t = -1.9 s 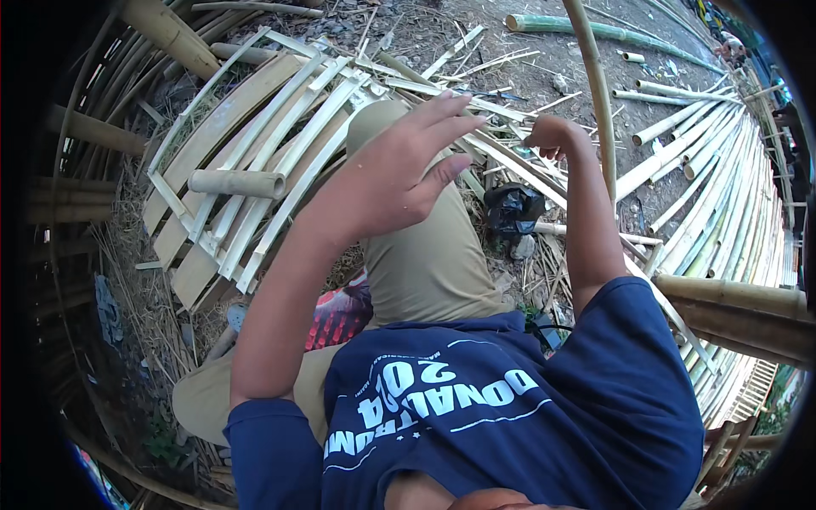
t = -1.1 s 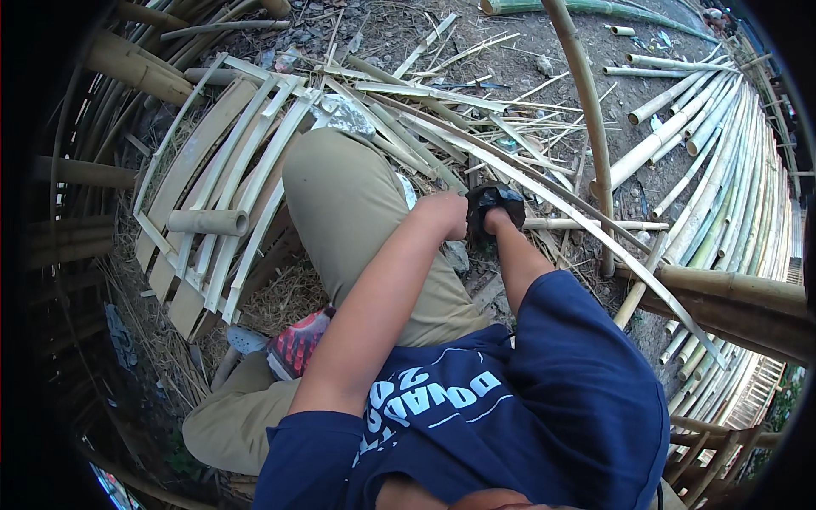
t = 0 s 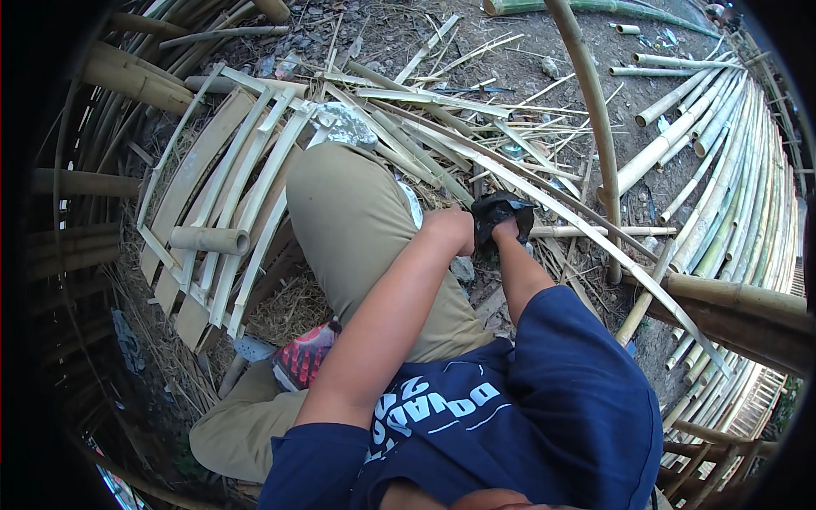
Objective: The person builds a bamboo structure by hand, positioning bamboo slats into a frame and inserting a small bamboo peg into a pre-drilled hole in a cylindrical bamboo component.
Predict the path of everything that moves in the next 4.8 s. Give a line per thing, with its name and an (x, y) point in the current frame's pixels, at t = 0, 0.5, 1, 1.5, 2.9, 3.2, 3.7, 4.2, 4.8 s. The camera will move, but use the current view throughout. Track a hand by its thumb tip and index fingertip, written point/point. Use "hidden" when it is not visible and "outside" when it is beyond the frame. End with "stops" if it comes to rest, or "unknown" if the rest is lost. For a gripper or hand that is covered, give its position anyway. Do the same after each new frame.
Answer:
small nail-like peg: hidden hidden hidden hidden (187, 302) (209, 293) (217, 292) stops
left hand: (462, 244)/(457, 226) (458, 244)/(459, 231) (459, 241)/(456, 225) (481, 209)/(488, 164) (186, 308)/(182, 301) (212, 302)/(205, 294) (217, 298)/(212, 291) (219, 299)/(215, 292) (222, 300)/(217, 296)
right hand: (492, 212)/(500, 211) (499, 218)/(505, 209) (503, 229)/(504, 222) (520, 231)/(514, 229) (227, 246)/(214, 224) (241, 247)/(221, 217) (248, 273)/(231, 273) (248, 274)/(231, 274) (234, 241)/(227, 214)

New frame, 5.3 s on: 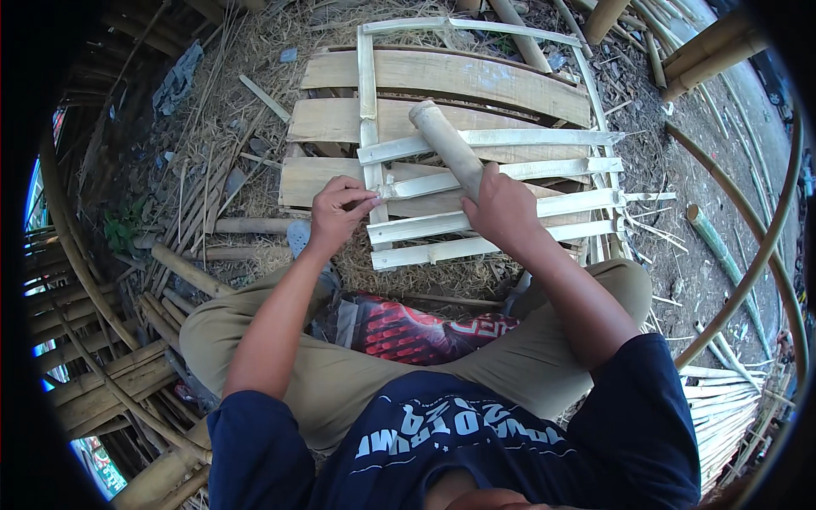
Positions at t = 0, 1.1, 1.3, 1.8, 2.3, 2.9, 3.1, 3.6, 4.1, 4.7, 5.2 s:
short thick bamboo tube: (456, 156) (416, 190) (416, 193) (420, 190) (411, 201) (423, 204) (422, 208) (427, 207) (422, 209) (419, 194) (423, 200)
right hand: (464, 202)/(491, 187) (457, 232)/(457, 189) (458, 235)/(450, 184) (462, 239)/(453, 189) (459, 240)/(443, 194) (469, 235)/(454, 191) (467, 239)/(447, 193) (468, 238)/(447, 189) (471, 241)/(454, 194) (459, 238)/(446, 183) (461, 240)/(443, 183)

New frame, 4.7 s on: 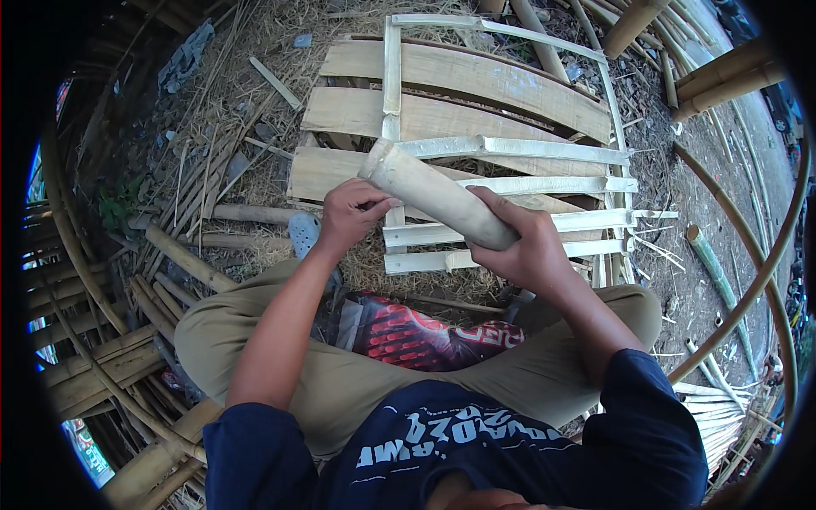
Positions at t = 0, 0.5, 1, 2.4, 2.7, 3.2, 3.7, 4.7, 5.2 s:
short thick bamboo tube: (440, 196) (441, 203) (443, 208) (444, 210) (448, 199) (442, 209) (432, 227) (466, 191) (438, 188)
right hand: (478, 246)/(471, 188) (480, 247)/(467, 187) (486, 250)/(469, 197) (481, 248)/(469, 197) (474, 248)/(468, 192) (455, 258)/(470, 205) (458, 272)/(461, 220) (499, 231)/(486, 177) (478, 236)/(470, 180)

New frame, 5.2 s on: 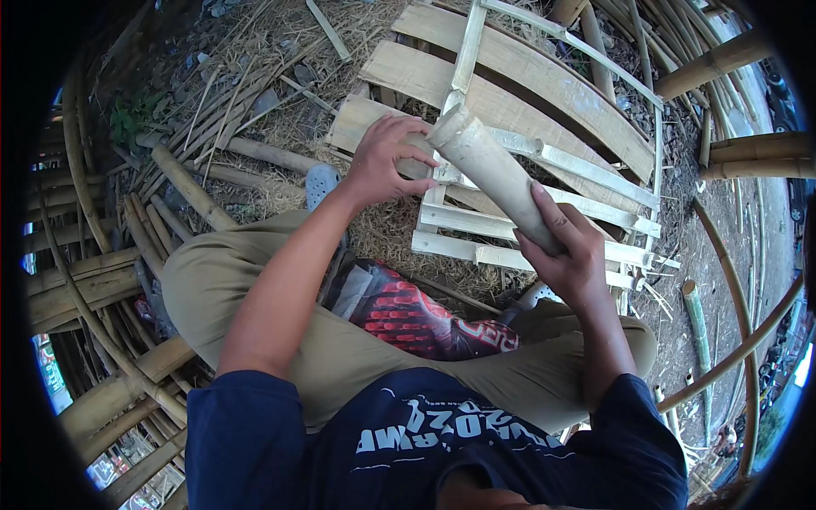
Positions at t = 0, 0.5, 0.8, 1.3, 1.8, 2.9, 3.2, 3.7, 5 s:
short thick bamboo tube: (497, 177) (498, 178) (488, 197) (484, 190) (475, 200) (501, 185) (484, 196) (475, 208) (509, 205)
right hand: (520, 236)/(536, 180) (520, 241)/(529, 187) (520, 240)/(523, 189) (526, 242)/(512, 200) (513, 245)/(507, 197) (537, 234)/(532, 186) (525, 242)/(516, 195) (520, 248)/(515, 200) (544, 242)/(534, 201)

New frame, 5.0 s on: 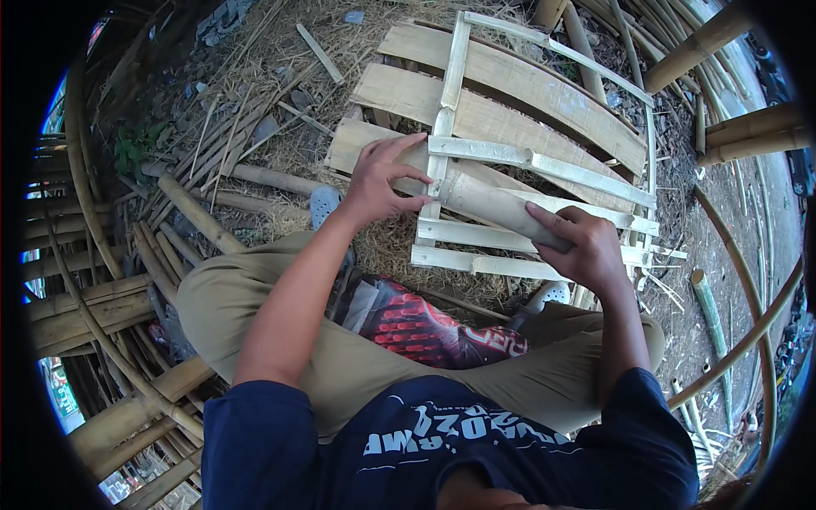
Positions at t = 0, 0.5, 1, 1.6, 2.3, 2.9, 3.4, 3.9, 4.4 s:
short thick bamboo tube: (504, 210) (492, 200) (496, 206) (497, 203) (472, 209) (494, 194) (471, 214) (518, 178) (511, 173)
left hand: (423, 201)/(422, 181) (426, 199)/(424, 179) (423, 199)/(424, 181) (421, 199)/(421, 181) (424, 201)/(421, 172) (422, 199)/(420, 179) (417, 194)/(417, 168) (409, 196)/(424, 220) (419, 206)/(399, 183)
right hand: (541, 244)/(527, 205) (532, 239)/(517, 196) (537, 243)/(520, 202) (532, 239)/(521, 194) (516, 247)/(511, 197) (517, 251)/(520, 198) (506, 258)/(499, 208) (530, 234)/(543, 180) (523, 226)/(536, 173)

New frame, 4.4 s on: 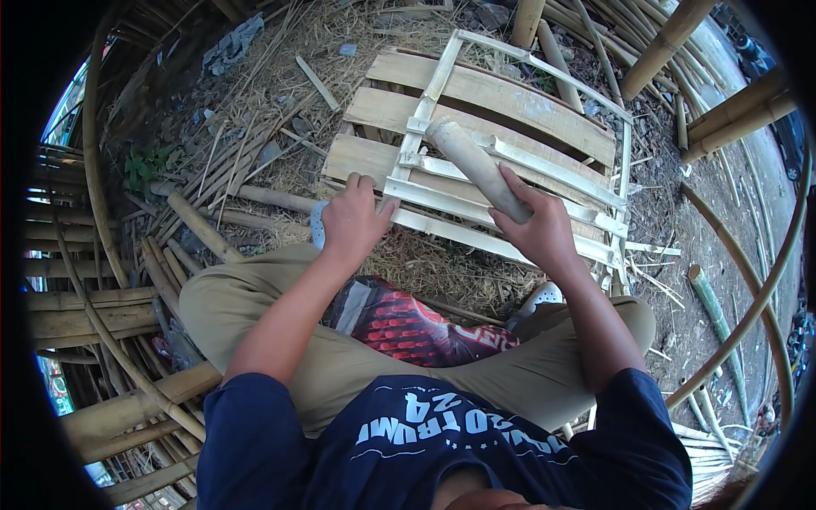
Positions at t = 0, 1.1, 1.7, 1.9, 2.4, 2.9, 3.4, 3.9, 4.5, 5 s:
short thick bamboo tube: (478, 170) (452, 190) (455, 218) (454, 214) (444, 219) (442, 219) (490, 189) (629, 222) (634, 233) (646, 238)
bamboo slat frame: (518, 153) (505, 154) (506, 160) (502, 160) (527, 169) (531, 172) stops
left hand: (401, 209)/(384, 191) (332, 164)/(336, 143) (385, 194)/(389, 175) (385, 189)/(386, 177) (377, 182)/(366, 196) (377, 171)/(366, 197) (379, 168)/(364, 198) (377, 164)/(362, 190) stops
right hand: (494, 216)/(500, 168) (479, 245)/(479, 189) (482, 255)/(471, 209) (482, 251)/(468, 204) (469, 260)/(460, 213) (467, 261)/(458, 216) (507, 241)/(528, 192) (613, 248)/(619, 256) (616, 243)/(620, 251) (627, 238)/(625, 245)

